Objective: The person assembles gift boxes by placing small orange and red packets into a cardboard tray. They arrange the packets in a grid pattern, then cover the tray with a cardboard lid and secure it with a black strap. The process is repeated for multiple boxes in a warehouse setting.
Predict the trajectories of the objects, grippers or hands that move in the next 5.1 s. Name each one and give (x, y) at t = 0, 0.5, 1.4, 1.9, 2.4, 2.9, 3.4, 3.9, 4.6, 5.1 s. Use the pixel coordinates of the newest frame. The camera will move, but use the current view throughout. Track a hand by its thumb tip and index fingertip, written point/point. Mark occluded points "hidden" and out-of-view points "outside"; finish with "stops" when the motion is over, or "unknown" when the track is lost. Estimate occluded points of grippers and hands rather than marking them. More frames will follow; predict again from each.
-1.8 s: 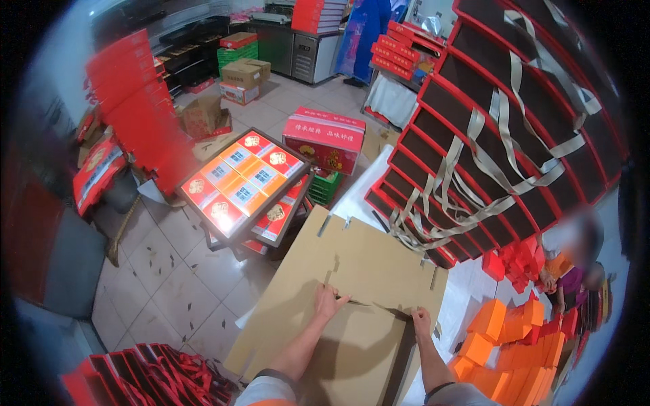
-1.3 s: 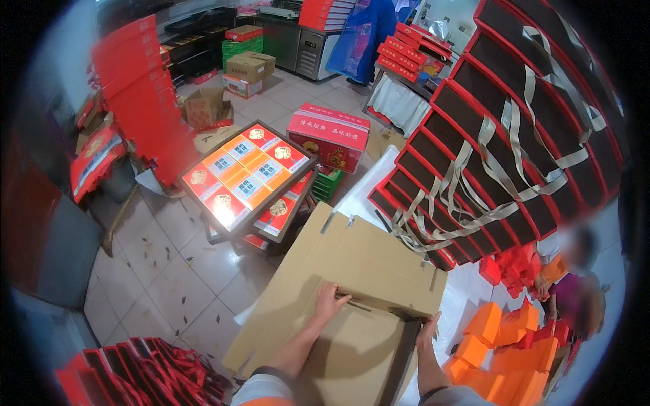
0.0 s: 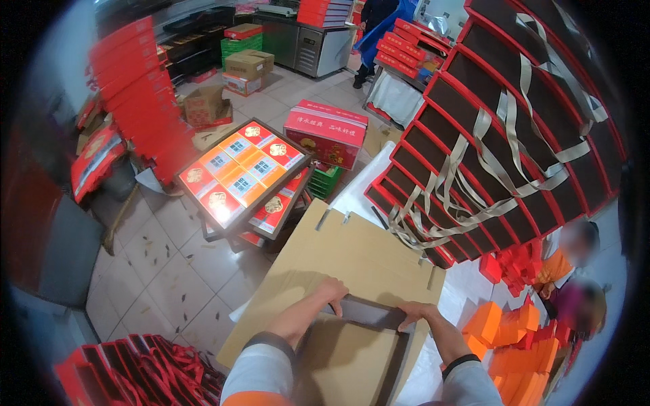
brown cardboard tray: (350, 360) (351, 357) (352, 352) (351, 351) (351, 352) (349, 352) (356, 350) stops
left hand: (337, 312)/(338, 296) (350, 304)/(346, 297) (387, 316)/(395, 306) (371, 307)/(371, 305) (374, 309)/(375, 305) (331, 292)/(332, 290) (327, 292)/(331, 287) (308, 343)/(306, 325) (327, 372)/(329, 355) (383, 335)/(385, 314)
right hand: (399, 329)/(393, 311) (395, 323)/(401, 311) (391, 327)/(393, 311) (395, 318)/(398, 312) (393, 318)/(393, 311) (409, 319)/(407, 311) (409, 321)/(412, 312) (387, 378)/(402, 370) (411, 339)/(421, 323) (448, 373)/(451, 375)

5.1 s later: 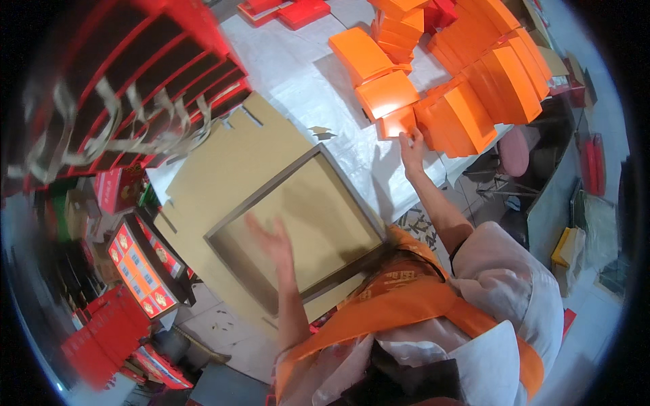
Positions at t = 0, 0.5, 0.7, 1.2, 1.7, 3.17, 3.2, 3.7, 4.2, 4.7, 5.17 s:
small orange box: (388, 93) (403, 105) (398, 105) (377, 146) (283, 239) (258, 226) stops
small orange box: (398, 122) (395, 129) (389, 128) (350, 152) (313, 218) (291, 200) stops
small orange box: (359, 54) (359, 54) (359, 54) (359, 54) (359, 54) (353, 54) (354, 55) (373, 140) (315, 268) (292, 267) (301, 264)
small orange box: hidden (369, 80) (369, 80) (369, 80) hidden (365, 80) (366, 79) (345, 143) (354, 253) (332, 246) (331, 242)
left hand: (278, 218)/(251, 212) (377, 118)/(366, 118) (382, 121)/(372, 122) (350, 175)/(341, 164) (314, 257)/(297, 240) (348, 82)/(332, 84) (353, 74)/(340, 78) (364, 176)/(333, 157) (316, 275)/(302, 257) (293, 275)/(277, 262) (299, 270)/(285, 258)
right hand: (399, 134)/(407, 127) (417, 125)/(413, 124) (409, 121)/(409, 119) (396, 170)/(382, 160) (344, 219)/(337, 219) (380, 61)/(384, 60) (377, 60)/(380, 59) (388, 141)/(377, 130) (349, 243)/(339, 240) (353, 239)/(352, 223) (353, 236)/(350, 222)

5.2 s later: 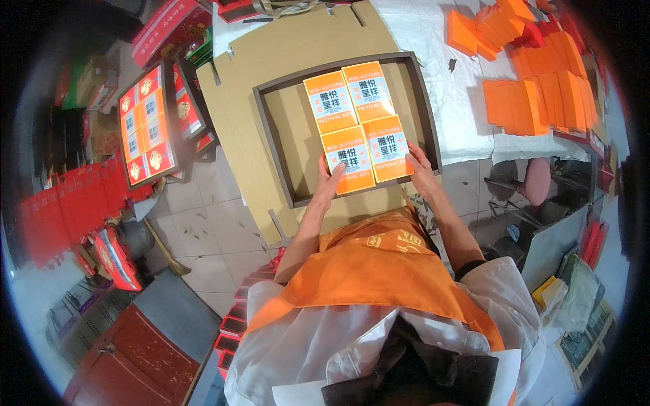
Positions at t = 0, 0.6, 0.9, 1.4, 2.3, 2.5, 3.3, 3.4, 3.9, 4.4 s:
small orange box: (461, 33) (461, 33) (461, 33) (461, 33) (462, 30) (460, 54) stops
small red box with gold emblem: hidden hidden hidden hidden hidden hidden hidden hidden outside (463, 5)
small red box with gold emblem: hidden hidden hidden hidden outside outside outside outside outside (430, 6)
left hand: (343, 164)/(327, 151) (337, 160)/(322, 150) (328, 138)/(304, 127) (320, 127)/(304, 117) (376, 51)/(367, 36) (377, 49)/(363, 32) (383, 54)/(367, 33) (383, 53)/(368, 33) (381, 52)/(366, 33) (382, 44)/(364, 28)
right hand: (407, 154)/(405, 144) (400, 157)/(399, 144) (393, 155)/(402, 137) (387, 132)/(387, 120) (457, 29)/(456, 31) outside outside outside outside (432, 24)/(424, 28)

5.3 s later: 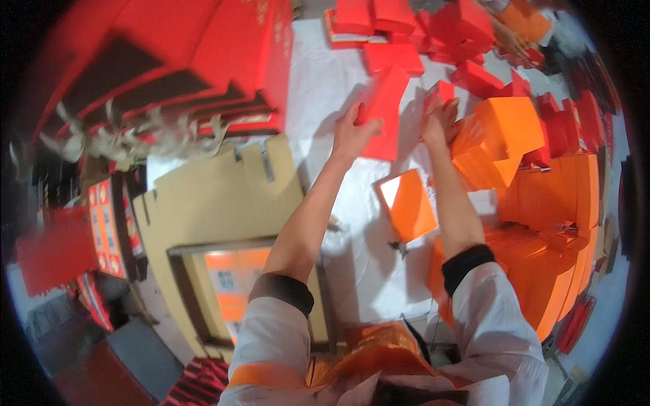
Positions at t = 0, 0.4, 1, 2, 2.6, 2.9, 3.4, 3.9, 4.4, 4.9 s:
small red box with gold emblem: (384, 99) (259, 228) (195, 286) (186, 275) stops
small red box with gold emblem: (439, 101) (421, 117) (290, 304) (274, 356) (307, 301) (289, 297) (288, 268) stops
small red box with gold emblem: (381, 144) (381, 144) (381, 144) (381, 144) (381, 144) (381, 144) (381, 144) (379, 125) (324, 231) (212, 336)
left hand: (378, 122)/(365, 108) (230, 263)/(267, 247) (180, 299)/(204, 291) (254, 343)/(253, 317) (290, 303)/(288, 293) (283, 303)/(284, 290) (284, 305)/(285, 296) (289, 290)/(300, 273) (286, 294)/(274, 258) (210, 345)/(215, 335)
right hand: (432, 100)/(456, 100) (432, 114)/(455, 103) (310, 317)/(319, 291) (311, 358)/(323, 331) (318, 322)/(327, 316) (297, 314)/(301, 307) (304, 288)/(300, 292) (363, 139)/(395, 119) (381, 215)/(344, 211) (239, 331)/(238, 313)

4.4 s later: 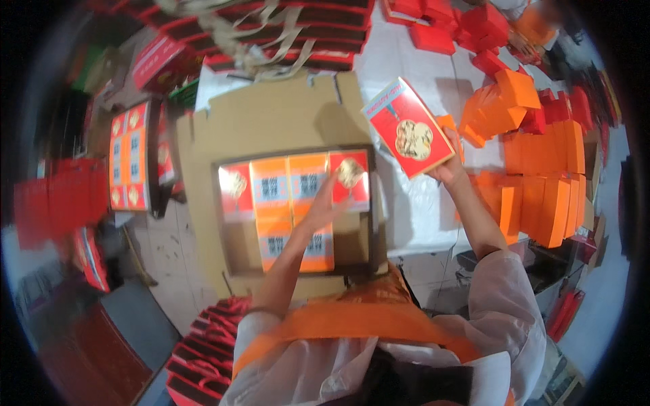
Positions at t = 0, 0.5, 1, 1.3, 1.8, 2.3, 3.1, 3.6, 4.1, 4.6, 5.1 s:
small red box with gold emblem: (408, 128) (266, 252) (239, 247) (237, 249) (244, 238) (247, 238) (242, 243) stops
small red box with gold emblem: (433, 39) (433, 39) (433, 39) (433, 39) (433, 39) (433, 39) (433, 39) (430, 43) (430, 66) (382, 226) (343, 319)
left hand: (351, 201)/(338, 171) (256, 269)/(259, 260) (240, 261)/(243, 261) (238, 263)/(244, 267) (246, 254)/(250, 254) (250, 259)/(252, 261) (352, 122)/(336, 108) (359, 130)/(331, 106) (362, 127)/(336, 103) (367, 223)/(363, 207) (344, 311)/(358, 283)
right hand: (443, 126)/(415, 123) (311, 232)/(301, 222) (301, 249)/(296, 246) (329, 243)/(322, 241) (336, 236)/(329, 234) (339, 237)/(333, 236) (421, 87)/(428, 82) (430, 56)/(426, 32) (419, 70)/(426, 48) (409, 193)/(382, 193) (382, 302)/(379, 275)

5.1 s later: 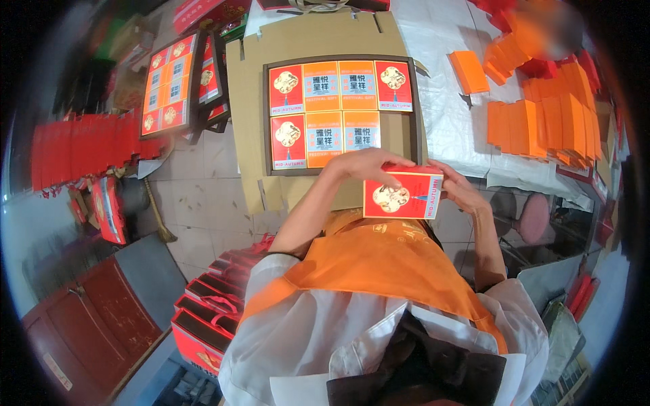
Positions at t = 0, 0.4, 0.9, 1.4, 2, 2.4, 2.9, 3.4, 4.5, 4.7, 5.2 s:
brown cardboard tray: (342, 115) (342, 115) (342, 115) (342, 115) (342, 115) (342, 115) (340, 115) (206, 74) (163, 69) stops
small red box with gold emblem: (402, 193) (413, 166) (401, 145) (399, 148) (401, 135) stops
flat die-cut cardboard sheet: (315, 46) (315, 46) (315, 46) (315, 46) (315, 46) (315, 46) (315, 46) (315, 46) (334, 106) (328, 107) (344, 119)
left hand: (400, 190)/(411, 167) (376, 154)/(372, 146) (391, 175)/(384, 154) (387, 177)/(381, 160) (386, 163)/(387, 154) (348, 147)/(338, 135) (289, 152)/(279, 151) (187, 138)/(181, 138) (258, 125)/(248, 128) (246, 131)/(236, 132) (265, 157)/(262, 151)
right hand: (436, 186)/(429, 166) (424, 185)/(428, 184) (410, 165)/(413, 168) (404, 166)/(403, 167) (416, 164)/(419, 160) (428, 145)/(435, 142) (427, 135)/(425, 137) (300, 43)/(313, 40) (432, 130)/(439, 123) (415, 120)/(419, 113) (439, 147)/(440, 135)

